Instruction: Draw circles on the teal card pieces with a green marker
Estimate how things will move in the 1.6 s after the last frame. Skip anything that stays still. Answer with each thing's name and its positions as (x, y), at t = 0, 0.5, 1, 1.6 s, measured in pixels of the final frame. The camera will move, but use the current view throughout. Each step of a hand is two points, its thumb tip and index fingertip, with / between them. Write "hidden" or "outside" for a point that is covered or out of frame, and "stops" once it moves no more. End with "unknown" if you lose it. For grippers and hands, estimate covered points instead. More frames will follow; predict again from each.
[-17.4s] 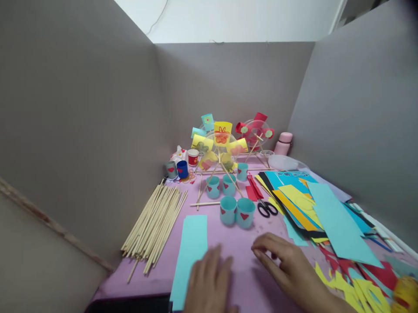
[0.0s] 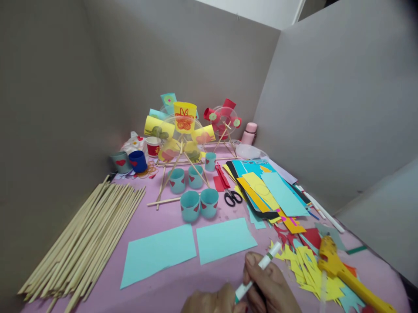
white marker with green tip: (257, 272) (311, 233) (274, 227) (242, 230)
right hand: (247, 253)/(247, 284) (288, 225)/(293, 243) (264, 215)/(255, 219) (225, 217)/(226, 233)

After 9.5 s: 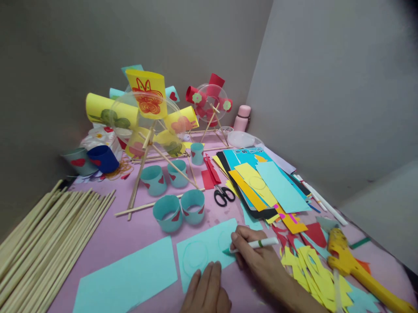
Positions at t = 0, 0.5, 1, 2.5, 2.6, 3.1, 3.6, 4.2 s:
white marker with green tip: (253, 245) (279, 236) (269, 264) outside outside outside (135, 305) (118, 303)
right hand: (232, 233)/(237, 254) (258, 217)/(255, 234) (241, 242)/(243, 259) outside outside outside (106, 304)/outside (88, 295)/outside

